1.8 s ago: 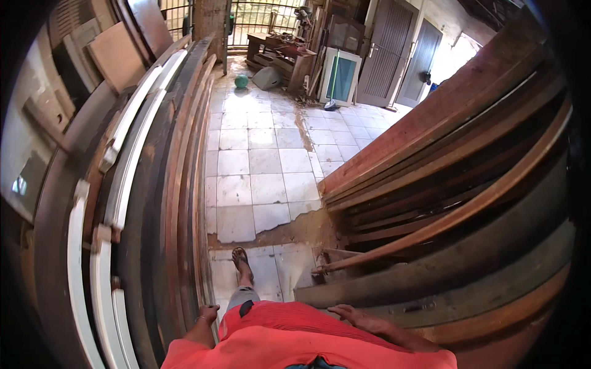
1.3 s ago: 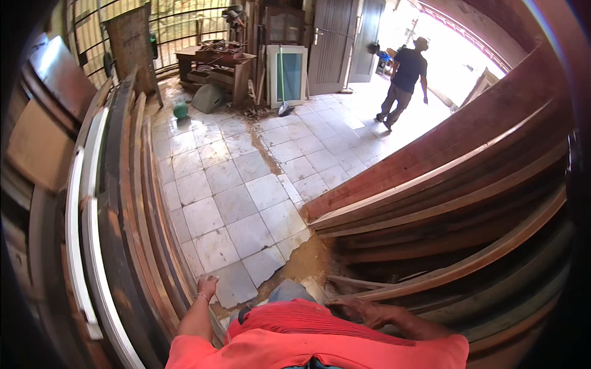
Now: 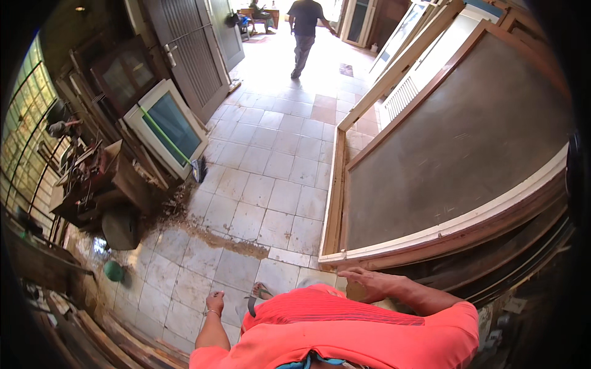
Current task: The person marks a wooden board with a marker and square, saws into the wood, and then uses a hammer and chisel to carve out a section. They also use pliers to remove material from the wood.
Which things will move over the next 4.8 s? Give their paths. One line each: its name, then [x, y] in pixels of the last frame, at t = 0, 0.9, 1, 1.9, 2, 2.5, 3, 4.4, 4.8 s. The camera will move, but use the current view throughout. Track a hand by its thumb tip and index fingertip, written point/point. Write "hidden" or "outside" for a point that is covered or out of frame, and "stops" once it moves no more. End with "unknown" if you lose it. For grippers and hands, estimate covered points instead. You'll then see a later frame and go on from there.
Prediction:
left hand: [224, 290]/[223, 292] [227, 236]/[226, 239] [229, 230]/[228, 234] [214, 216]/[213, 219] [211, 217]/[209, 220] [208, 223]/[207, 226] [207, 223]/[206, 226] [210, 218]/[210, 220] [211, 220]/[210, 222]
right hand: [356, 308]/[341, 275] [328, 262]/[322, 229] [321, 258]/[316, 226] [281, 272]/[292, 249] [275, 274]/[286, 250] [271, 280]/[280, 259] [266, 270]/[281, 238] [255, 267]/[270, 232] [269, 253]/[291, 233]

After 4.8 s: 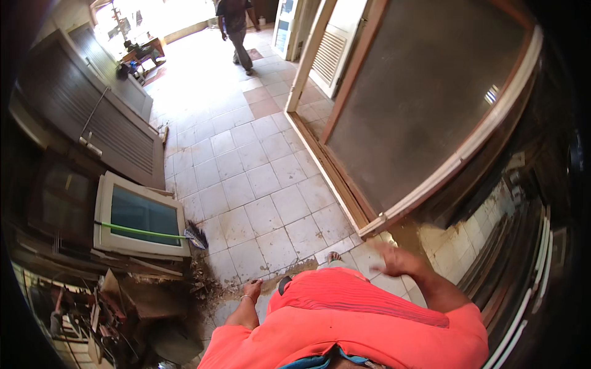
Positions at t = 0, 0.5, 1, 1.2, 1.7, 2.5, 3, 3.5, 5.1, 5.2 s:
left hand: [261, 279]/[259, 280] [252, 278]/[252, 280] [257, 275]/[255, 277] [260, 273]/[258, 276] [265, 277]/[264, 278] [277, 285]/[276, 287] [283, 279]/[280, 278] [304, 295]/[301, 296] [308, 164]/[295, 152] [305, 131]/[291, 116]
right hand: [372, 268]/[370, 240] [380, 221]/[386, 213] [378, 304]/[365, 275] [369, 286]/[360, 260] [362, 283]/[355, 254] [375, 294]/[368, 258] [389, 307]/[388, 272] [410, 315]/[413, 295] [390, 328]/[392, 327] [389, 324]/[391, 324]

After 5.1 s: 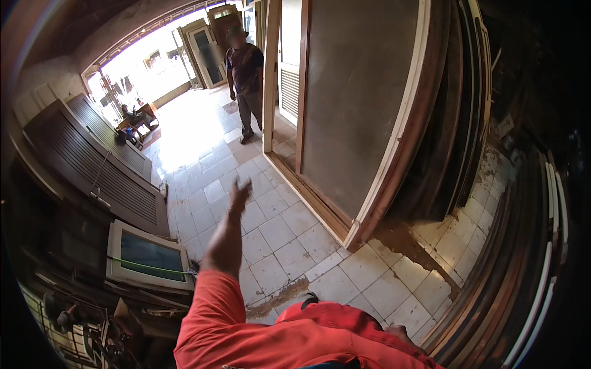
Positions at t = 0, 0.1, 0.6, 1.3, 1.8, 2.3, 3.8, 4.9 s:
left hand: [246, 182]/[238, 176] [232, 156]/[223, 148] [273, 113]/[281, 109] [305, 273]/[302, 273] [390, 266]/[384, 263] [399, 240]/[396, 243] [488, 151]/[485, 153] [496, 110]/[496, 111]
right hand: [381, 330]/[385, 328] [379, 325]/[382, 325] [364, 320]/[370, 319] [389, 335]/[387, 342] [435, 311]/[432, 317] [459, 300]/[458, 298] [514, 169]/[514, 171] [503, 124]/[502, 125]

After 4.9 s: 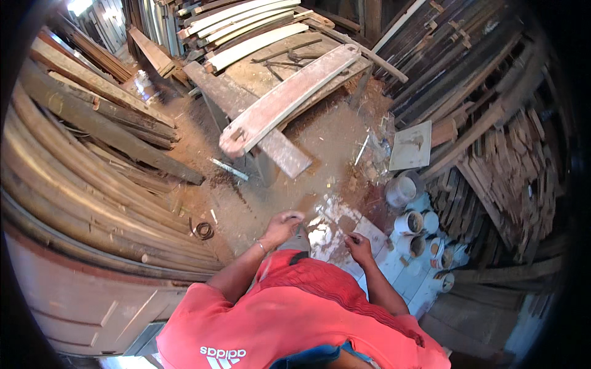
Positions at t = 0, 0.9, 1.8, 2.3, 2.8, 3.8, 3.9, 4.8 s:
pinkish mortised wooden board: [292, 94] [292, 94] [308, 100] [311, 90] [312, 88] [289, 116] stops
long metal crowbar: [286, 51] [286, 51] [286, 51] [286, 51] [286, 51] [281, 66] [281, 64] [295, 85]
small wooden block: hidden hidden hidden [367, 73] [359, 81] [276, 114] [274, 118] [257, 145]
left hand: [299, 220]/[302, 219] [363, 14]/[350, 23] [327, 90]/[312, 71] [323, 85]/[307, 68] [320, 86]/[308, 64] [282, 112]/[269, 125] [281, 117]/[270, 132] [267, 138]/[261, 153]
right hand: [345, 236]/[347, 231] [321, 71]/[319, 72] [305, 46]/[301, 43] [369, 68]/[371, 66] [359, 86]/[363, 80] [303, 57]/[300, 53] [302, 56]/[300, 53] [320, 70]/[315, 67]

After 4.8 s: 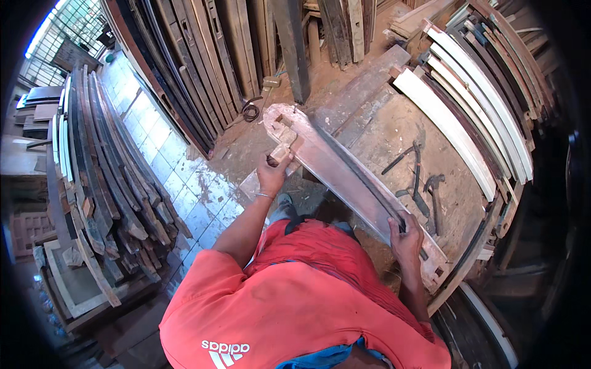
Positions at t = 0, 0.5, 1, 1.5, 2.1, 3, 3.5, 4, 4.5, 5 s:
long metal crowbar: [368, 184] [361, 179] [345, 176] [346, 182] [363, 168] [356, 185] [331, 211] [310, 232] stops
small wooden block: [283, 147] [282, 154] [283, 154] [283, 154] [282, 152] [282, 153] [279, 156] [279, 152] [287, 139] [317, 123]
left hand: [291, 156]/[277, 153] [292, 159]/[280, 154] [292, 161]/[279, 155] [289, 163]/[279, 157] [289, 163]/[278, 153] [289, 161]/[277, 151] [284, 166]/[272, 157] [284, 167]/[273, 157] [284, 159]/[283, 141] [310, 140]/[304, 117]
right hand: [393, 220]/[400, 212] [385, 207]/[390, 196] [364, 208]/[372, 183] [357, 208]/[372, 181] [392, 202]/[411, 200] [374, 225]/[383, 197] [358, 220]/[370, 197] [338, 204]/[352, 180] [324, 146]/[331, 147] [307, 215]/[316, 213]

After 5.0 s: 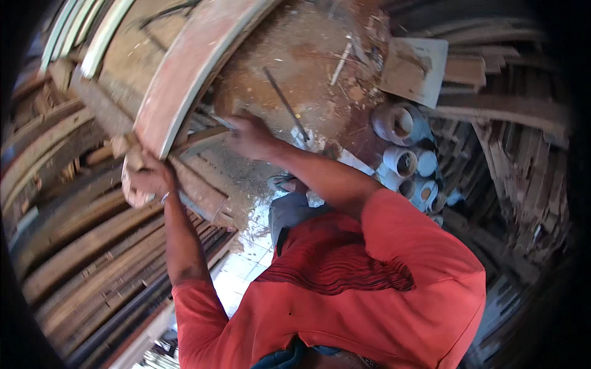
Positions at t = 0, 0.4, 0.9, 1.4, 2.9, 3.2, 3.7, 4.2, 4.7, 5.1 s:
long metal crowbar: [286, 103] [286, 103] [286, 103] [279, 87] [140, 103] [110, 126] [92, 112] [122, 107] [143, 105] [148, 108]
small wooden block: [127, 150] [117, 159] [107, 171] [97, 173] [143, 153] [140, 162] stops
left hand: [145, 152]/[127, 166] [136, 153]/[117, 171] [126, 168]/[112, 184] [128, 186]/[110, 185] [156, 153]/[143, 163] [153, 153]/[139, 169] [148, 158]/[137, 172] stops
right hand: [233, 132]/[229, 121] [397, 150]/[398, 149] [328, 139]/[329, 139] [285, 115]/[286, 117] [196, 65]/[178, 58] [148, 89]/[133, 93] [122, 102]/[116, 117] [166, 74]/[143, 73] [187, 71]/[166, 66] [196, 54]/[192, 37]

